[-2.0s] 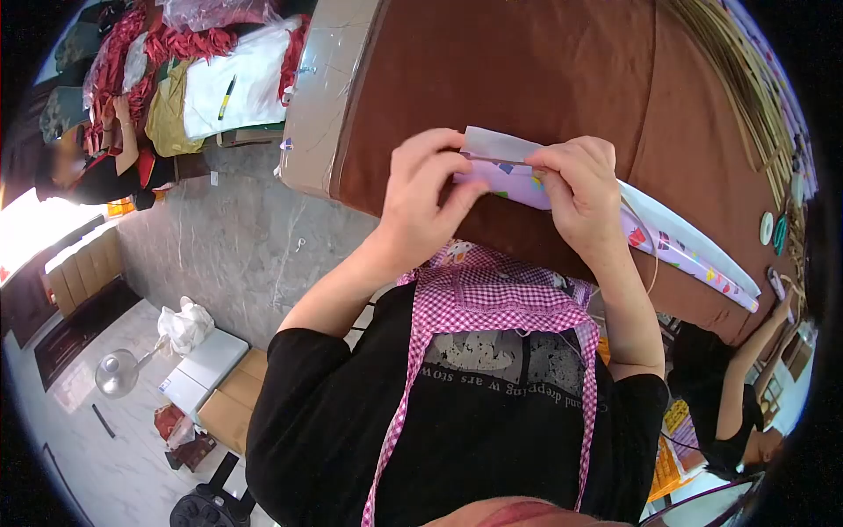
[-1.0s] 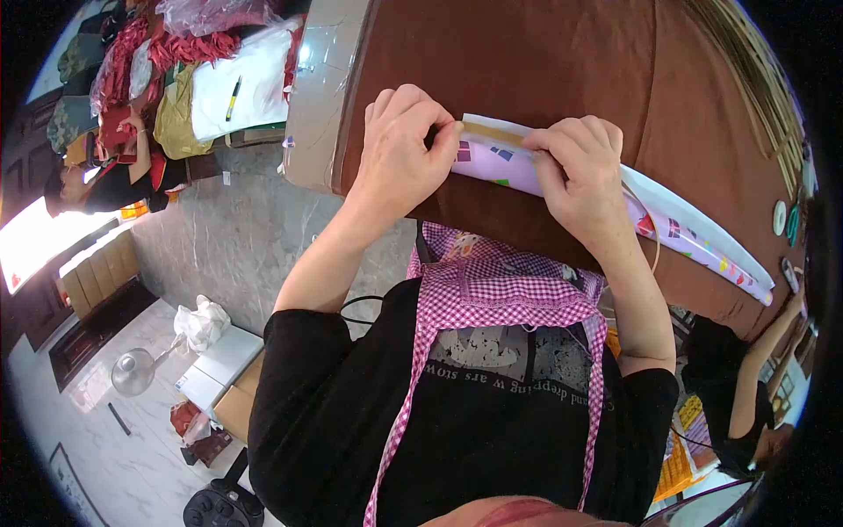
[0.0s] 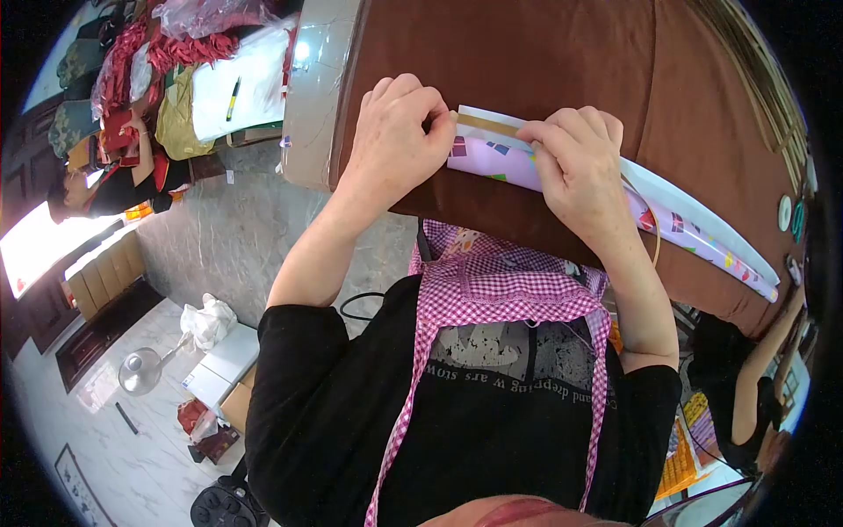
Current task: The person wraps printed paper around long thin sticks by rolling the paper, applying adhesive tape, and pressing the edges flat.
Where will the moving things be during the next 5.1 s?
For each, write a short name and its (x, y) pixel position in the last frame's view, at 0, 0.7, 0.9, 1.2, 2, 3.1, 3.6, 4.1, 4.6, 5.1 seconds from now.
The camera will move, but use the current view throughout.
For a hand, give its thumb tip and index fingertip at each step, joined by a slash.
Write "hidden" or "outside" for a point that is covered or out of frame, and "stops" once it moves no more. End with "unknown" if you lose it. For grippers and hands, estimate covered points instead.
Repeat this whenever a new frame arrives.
purple gift-print paper roll: (659, 212) (660, 212) (661, 213) (664, 215) (671, 223) stops
long thin brown strip: (645, 204) (648, 204) (648, 205) (650, 207) (656, 221) (679, 204) stops
left hand: (441, 117)/(435, 120) (442, 116)/(433, 117) (442, 113)/(425, 115) (411, 101)/(401, 100) (505, 173)/(507, 134) (499, 171)/(509, 135) (504, 174)/(509, 132) (509, 175)/(509, 131) (506, 177)/(505, 137) (544, 190)/(546, 148)
right hand: (546, 143)/(531, 135) (544, 141)/(529, 134) (543, 140)/(528, 133) (543, 140)/(530, 134) (541, 147)/(530, 135) (695, 214)/(690, 205) (703, 216)/(698, 207) (700, 216)/(694, 209) (700, 218)/(694, 209) (703, 222)/(695, 210)

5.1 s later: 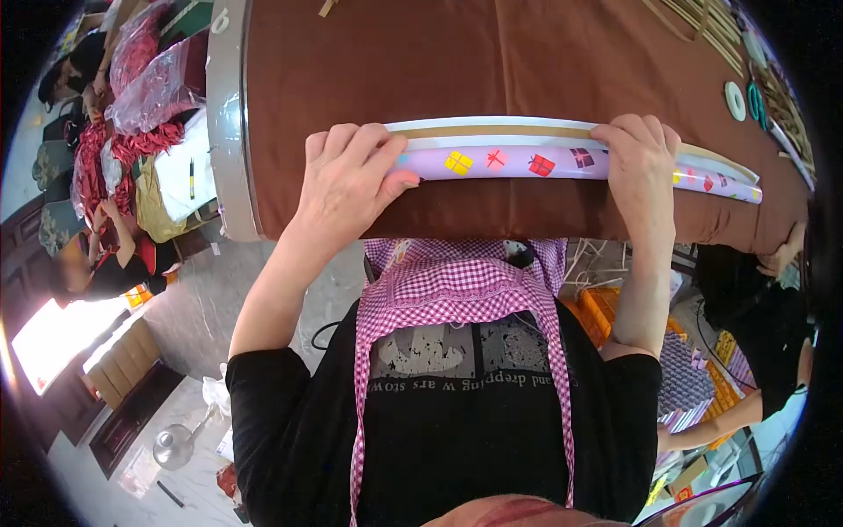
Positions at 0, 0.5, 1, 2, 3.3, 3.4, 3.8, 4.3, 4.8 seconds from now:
purple gift-print paper roll: (569, 157) (574, 158) (586, 157) (584, 158) stops
long thin brown strip: (568, 132) (576, 134) (590, 136) (588, 136) (582, 134) stops
left hand: (411, 179)/(399, 141) (502, 177)/(500, 135) (588, 185)/(588, 144) (580, 187)/(585, 145) (581, 189)/(587, 143) (580, 189)/(587, 142) (582, 191)/(589, 139) (579, 193)/(589, 139) (587, 192)/(592, 139)
right hand: (615, 142)/(601, 134) (617, 141)/(604, 135) (607, 149)/(602, 139) (702, 140)/(701, 138) (743, 173)/(745, 181) (738, 173)/(742, 181) (734, 169)/(738, 177) (727, 166)/(730, 169) (726, 164)/(729, 167)

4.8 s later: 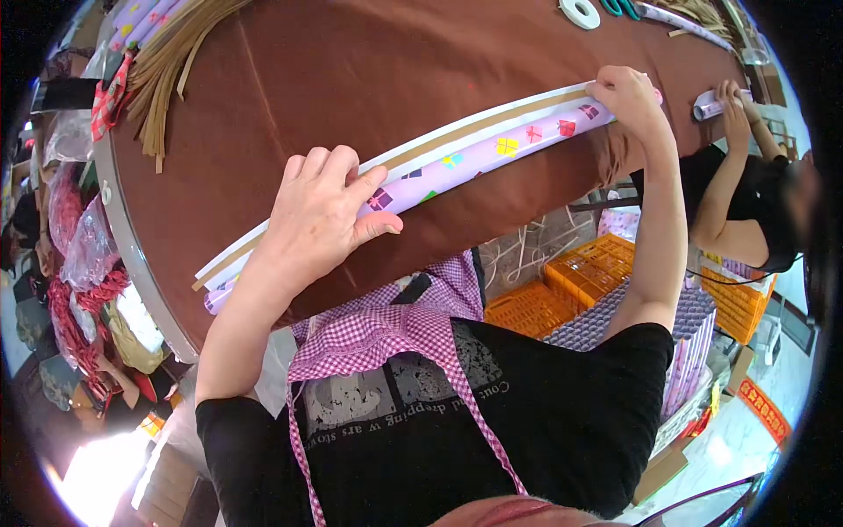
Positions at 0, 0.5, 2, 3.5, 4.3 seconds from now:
purple gift-print paper roll: (393, 192) (390, 179) (462, 161) stops
long thin brown strip: (386, 167) (383, 160) (457, 141) stops
left hand: (395, 229)/(381, 174) (439, 188)/(438, 144) (561, 142)/(551, 106) (572, 149)/(560, 99) (564, 152)/(560, 101)
right hand: (593, 87)/(601, 87) (592, 82)/(601, 83) (591, 87)/(597, 89) (651, 83)/(650, 78) (647, 82)/(647, 77)

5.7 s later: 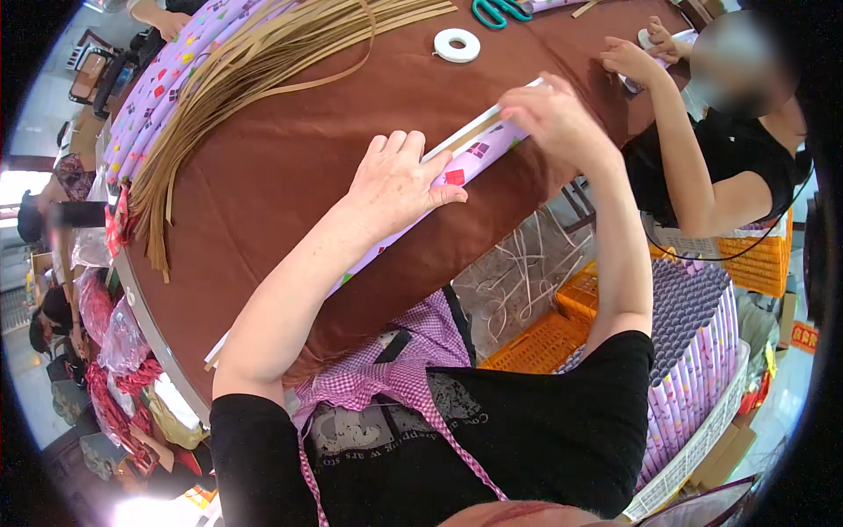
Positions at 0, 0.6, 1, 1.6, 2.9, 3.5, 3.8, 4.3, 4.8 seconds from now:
purple gift-print paper roll: (385, 237) (377, 239) (374, 238) (385, 227) (360, 246) (352, 247) (355, 244) (349, 255) (354, 248)
long thin brown strip: (375, 223) (367, 225) (364, 223) (374, 214) (348, 233) (341, 234) (344, 231) (338, 241) (344, 235)
right hand: (511, 108)/(510, 106) (535, 96)/(530, 100) (564, 74)/(558, 79) (501, 124)/(496, 126) (480, 152)/(475, 141) (532, 95)/(527, 96) (548, 82)/(542, 85) (474, 180)/(462, 156) (468, 175)/(459, 152)

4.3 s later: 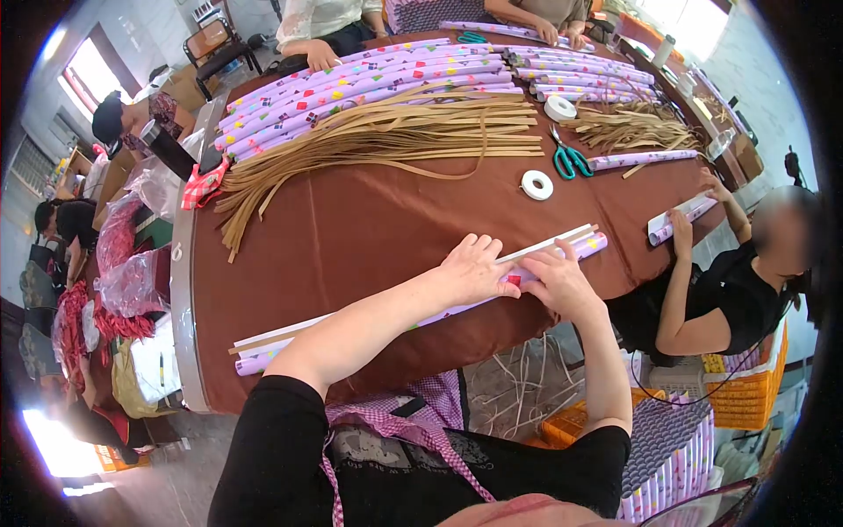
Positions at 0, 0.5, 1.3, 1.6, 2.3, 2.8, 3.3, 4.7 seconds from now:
purple gift-print paper roll: (415, 312) (419, 310) (387, 319) (380, 318) (370, 319) (379, 315) (369, 323) (381, 316)
long thin brown strip: (411, 299) (416, 297) (382, 305) (377, 304) (367, 304) (375, 302) (365, 308) (374, 304)
left hand: (517, 298)/(513, 263) (513, 298)/(503, 262) (351, 348)/(344, 329) (344, 342)/(338, 324) (335, 341)/(329, 322) (335, 339)/(328, 322) unknown
right hand: (526, 286)/(523, 266) (523, 282)/(521, 263) (522, 282)/(521, 263) (520, 288)/(521, 269) (506, 301)/(502, 264) (486, 290)/(484, 282) (595, 239)/(593, 240) (400, 289)/(401, 287)

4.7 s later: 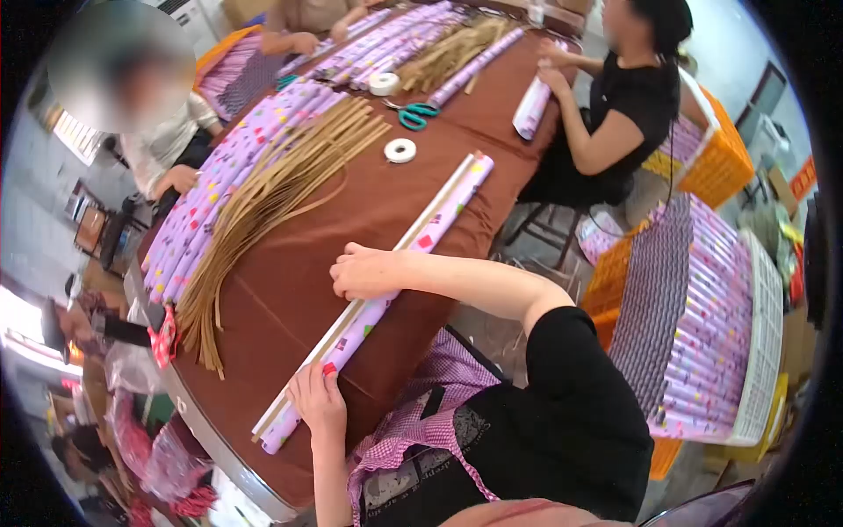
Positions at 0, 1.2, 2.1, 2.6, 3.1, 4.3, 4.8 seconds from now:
purple gift-print paper roll: (353, 329) (340, 342) (343, 342) (343, 341) (344, 341) (352, 321) (354, 321)
left hand: (331, 374)/(322, 365) (328, 378)/(317, 372) (333, 372)/(322, 368) (334, 369)/(321, 365) (333, 371)/(322, 365) (362, 328)/(353, 316) (364, 332)/(356, 317)
right hand: (351, 299)/(352, 298) (352, 295)/(348, 294) (357, 291)/(357, 291) (363, 293)/(362, 294) (383, 310)/(366, 307) (407, 276)/(373, 238) (410, 283)/(365, 259)

